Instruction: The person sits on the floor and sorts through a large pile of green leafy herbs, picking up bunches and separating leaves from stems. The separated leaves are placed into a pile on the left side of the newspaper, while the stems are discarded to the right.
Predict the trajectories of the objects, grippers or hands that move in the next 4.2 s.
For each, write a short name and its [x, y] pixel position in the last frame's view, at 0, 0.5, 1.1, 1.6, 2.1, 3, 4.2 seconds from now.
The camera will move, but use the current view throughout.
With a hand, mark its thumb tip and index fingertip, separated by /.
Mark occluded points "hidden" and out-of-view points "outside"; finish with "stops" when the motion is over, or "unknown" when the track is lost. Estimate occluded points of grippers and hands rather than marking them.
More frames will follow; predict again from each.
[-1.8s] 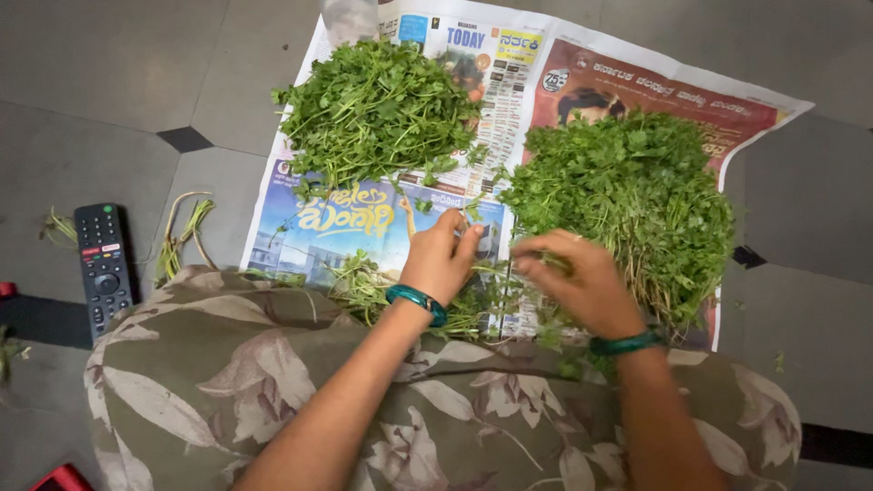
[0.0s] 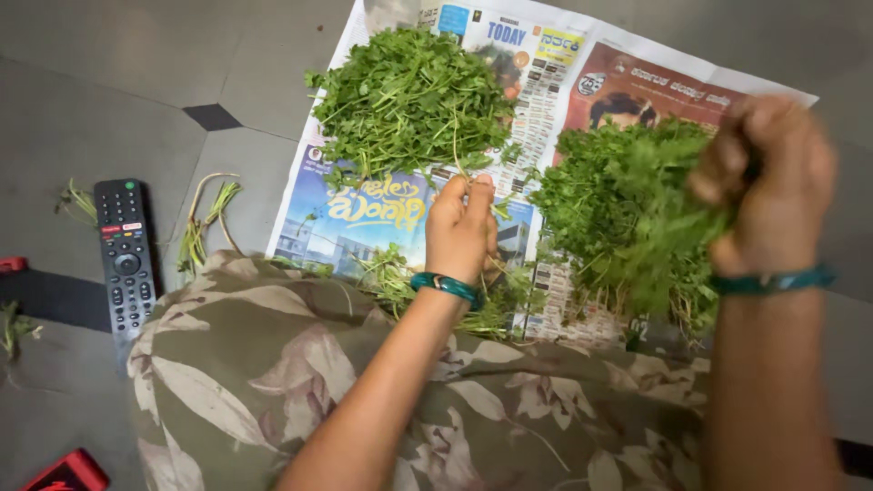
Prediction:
coriander sprig with root: [467, 177] [393, 173] [422, 174] [454, 187] [444, 197] hidden hidden
left hand: [486, 180]/[486, 206] [410, 171]/[426, 201] [444, 167]/[447, 196] [445, 174]/[460, 192] [441, 173]/[451, 203] [467, 277]/[464, 281] [478, 312]/[473, 280]
right hand: [767, 114]/[747, 137] [393, 97]/[387, 57] [484, 267]/[478, 238] [478, 246]/[486, 206] [489, 265]/[482, 267] [621, 374]/[587, 378] [619, 259]/[626, 250]

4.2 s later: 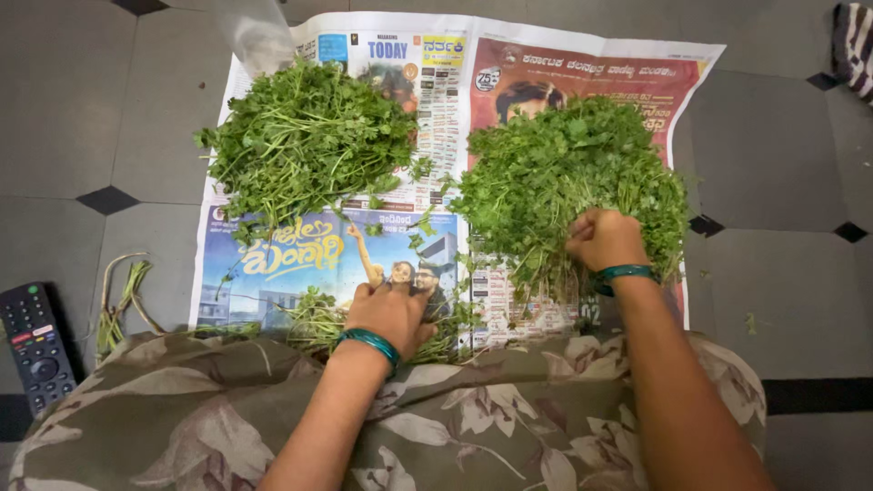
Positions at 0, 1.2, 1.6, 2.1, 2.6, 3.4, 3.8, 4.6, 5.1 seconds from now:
coriander sprig with root: hidden [568, 203] [584, 190] [728, 168] [576, 243] [465, 248] [455, 277] [456, 304] [422, 296]
left hand: [433, 329]/[424, 297] [547, 279]/[562, 236] [546, 292]/[556, 237] [542, 294]/[548, 241] [511, 241]/[504, 215] [458, 230]/[459, 233] [443, 247]/[441, 245] [435, 265]/[440, 265] [385, 240]/[395, 240]
right hand: [569, 243]/[575, 232] [567, 219]/[572, 183] [630, 180]/[636, 162] outside [618, 200]/[611, 173] [533, 225]/[527, 214] [486, 255]/[474, 246] [462, 282]/[454, 284] [502, 236]/[491, 241]

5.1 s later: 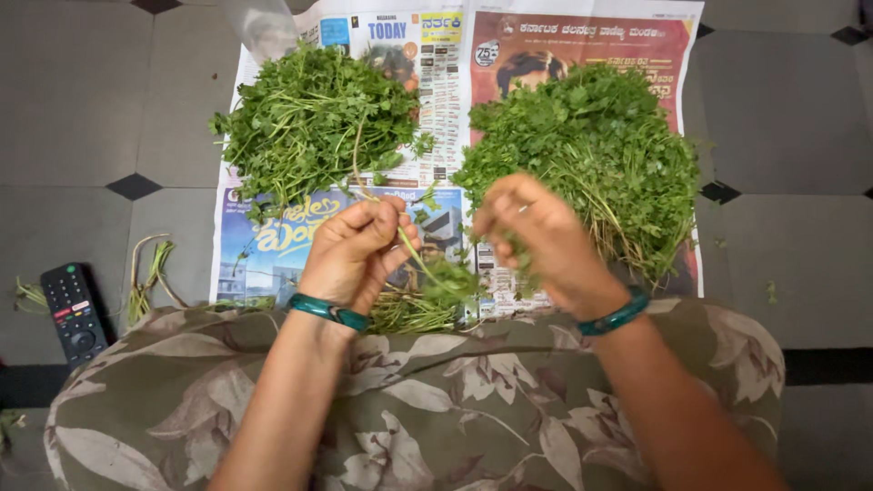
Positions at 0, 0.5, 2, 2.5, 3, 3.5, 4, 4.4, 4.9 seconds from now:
coriander sprig with root: hidden hidden hidden hidden hidden hidden [601, 204] [579, 182] [515, 235]
left hand: [387, 212]/[398, 212] [408, 222]/[413, 218] [449, 310]/[445, 291] [459, 309]/[456, 301] [452, 301]/[452, 293] [448, 315]/[441, 278] [444, 281]/[440, 267] [459, 255]/[452, 252] [474, 244]/[481, 226]
right hand: [501, 204]/[492, 210] [438, 265]/[434, 265] outside [330, 175]/[305, 130] [475, 223]/[473, 210] [644, 178]/[639, 166] [611, 226]/[619, 211] [616, 179]/[618, 165] [476, 257]/[490, 229]

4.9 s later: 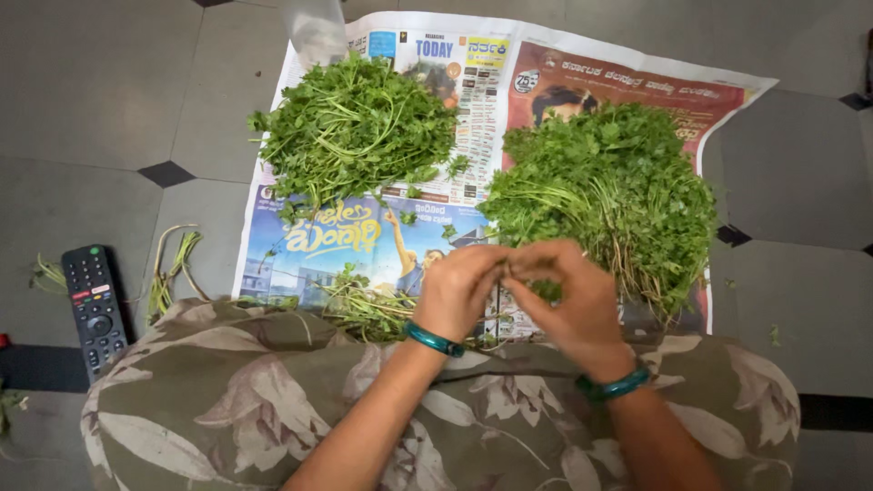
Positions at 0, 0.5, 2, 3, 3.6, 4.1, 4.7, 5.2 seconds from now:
coriander sprig with root: [546, 259] [487, 235] [470, 268] [473, 289] [552, 298] hidden hidden hidden
left hand: [502, 264]/[512, 247] [413, 231]/[413, 234] [448, 244]/[446, 259] [441, 238]/[441, 247] [405, 224]/[404, 237] [442, 289]/[430, 280] [448, 300]/[447, 287] [459, 297]/[457, 274]
right hand: [506, 278]/[523, 252] [598, 219]/[583, 192] [480, 265]/[469, 261] [479, 258]/[458, 265] [540, 233]/[524, 240] [474, 57]/[471, 62] [427, 175]/[403, 149] [650, 239]/[650, 230]

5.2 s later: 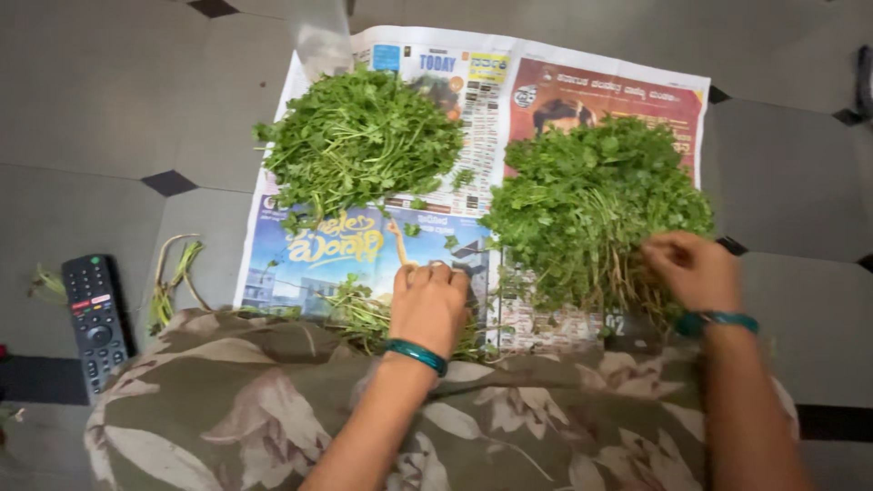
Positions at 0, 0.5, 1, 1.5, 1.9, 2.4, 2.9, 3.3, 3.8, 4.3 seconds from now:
large leafy coriander sprig with root: hidden [605, 232] [612, 180] [644, 194] [861, 165] [445, 229] [456, 258] [470, 318] [460, 299] [470, 313]
left hand: [460, 307]/[459, 284] [465, 304]/[461, 284] [534, 276]/[554, 253] [607, 280]/[611, 231] [607, 273]/[607, 233] [458, 272]/[469, 282] [440, 310]/[426, 293] [446, 307]/[425, 274] [440, 257]/[436, 239] [457, 274]/[461, 260]
right hand: [649, 250]/[649, 241] [621, 245]/[624, 232] [687, 203]/[692, 188] [781, 212]/[784, 200] [815, 247]/[830, 234] [490, 376]/[483, 358] [569, 236]/[567, 217] [477, 310]/[472, 289] [474, 299]/[468, 285] [480, 285]/[474, 273]

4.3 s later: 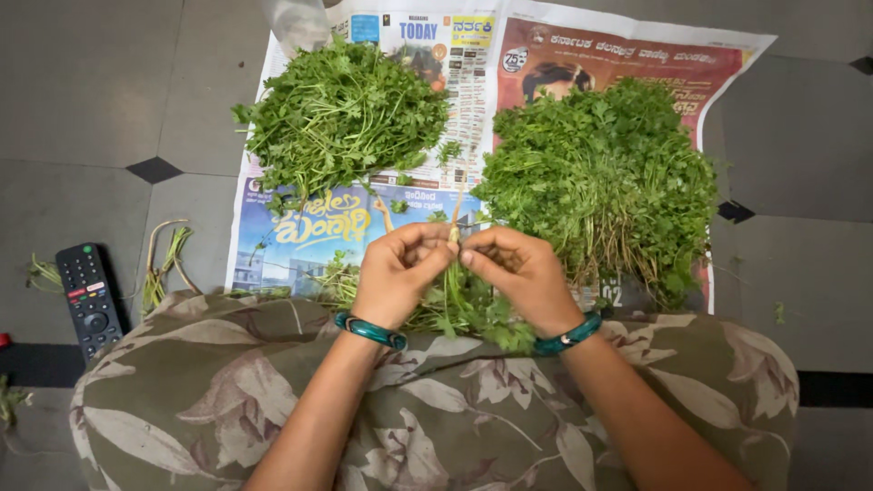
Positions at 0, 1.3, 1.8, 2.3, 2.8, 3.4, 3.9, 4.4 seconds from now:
large leafy coriander sprig with root: [461, 289] [476, 286] [471, 299] [468, 296] [472, 291] [480, 291] [480, 285] [468, 295]
right hand: [469, 260]/[464, 248] [521, 225]/[521, 218] [473, 266]/[469, 260] [497, 252]/[486, 249] [465, 266]/[462, 252] [479, 264]/[474, 253] [494, 247]/[472, 238] [485, 256]/[471, 249]

